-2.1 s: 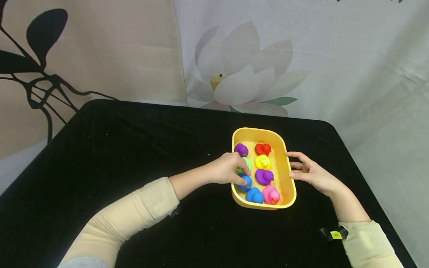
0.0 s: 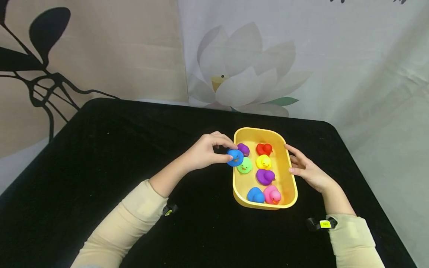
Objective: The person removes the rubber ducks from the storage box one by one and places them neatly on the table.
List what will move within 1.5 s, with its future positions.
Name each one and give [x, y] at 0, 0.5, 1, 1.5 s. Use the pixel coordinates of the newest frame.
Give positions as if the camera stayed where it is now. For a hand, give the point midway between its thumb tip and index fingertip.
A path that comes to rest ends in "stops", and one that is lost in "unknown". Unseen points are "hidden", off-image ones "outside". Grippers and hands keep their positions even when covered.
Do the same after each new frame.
blue rubber duck: [235, 157] [224, 146] [220, 143] [218, 143]
left hand: [231, 153] [221, 143] [218, 140] [216, 140]

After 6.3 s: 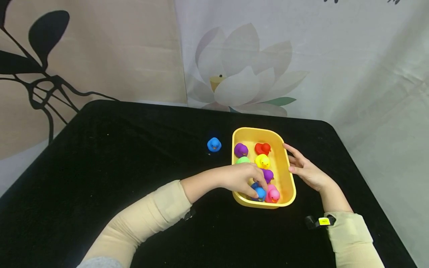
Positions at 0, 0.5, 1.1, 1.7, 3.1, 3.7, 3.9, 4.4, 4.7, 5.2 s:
blue rubber duck: [258, 193] [260, 187] [253, 173] [233, 154] [201, 140] [199, 142] stops
left hand: [259, 195] [260, 187] [253, 173] [232, 152] [199, 136] [197, 137] [197, 138] [197, 139] [196, 139] [200, 136]

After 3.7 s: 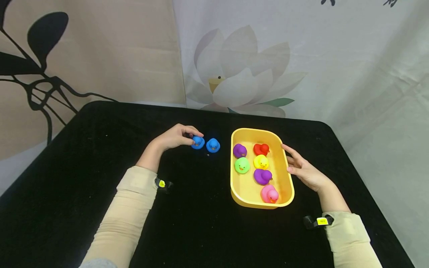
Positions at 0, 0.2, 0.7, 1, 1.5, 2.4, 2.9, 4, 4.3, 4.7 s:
left hand: [196, 138] [196, 139] [195, 140] [195, 140] [198, 137] [232, 141] [251, 160] [268, 189] [269, 192] [269, 194]

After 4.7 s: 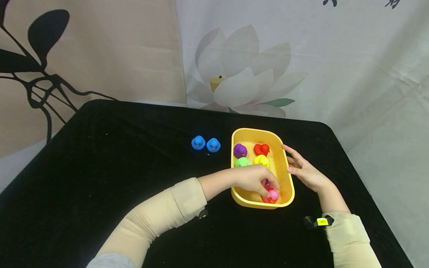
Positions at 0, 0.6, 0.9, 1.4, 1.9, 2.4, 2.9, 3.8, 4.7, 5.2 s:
pink rubber duck: [271, 195] [271, 196] [271, 192] [273, 186] [265, 177] [251, 166] [231, 152] [199, 135] [186, 134] [184, 136]
left hand: [270, 194] [272, 197] [272, 192] [272, 184] [264, 175] [248, 164] [229, 150] [195, 130] [182, 129] [180, 131]

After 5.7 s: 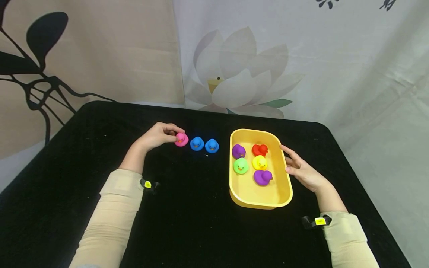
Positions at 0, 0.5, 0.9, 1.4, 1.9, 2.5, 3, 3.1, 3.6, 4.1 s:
left hand: [177, 134] [178, 138] [178, 138] [182, 132] [195, 130] [221, 146] [234, 159] [236, 160] [241, 163] [241, 164]

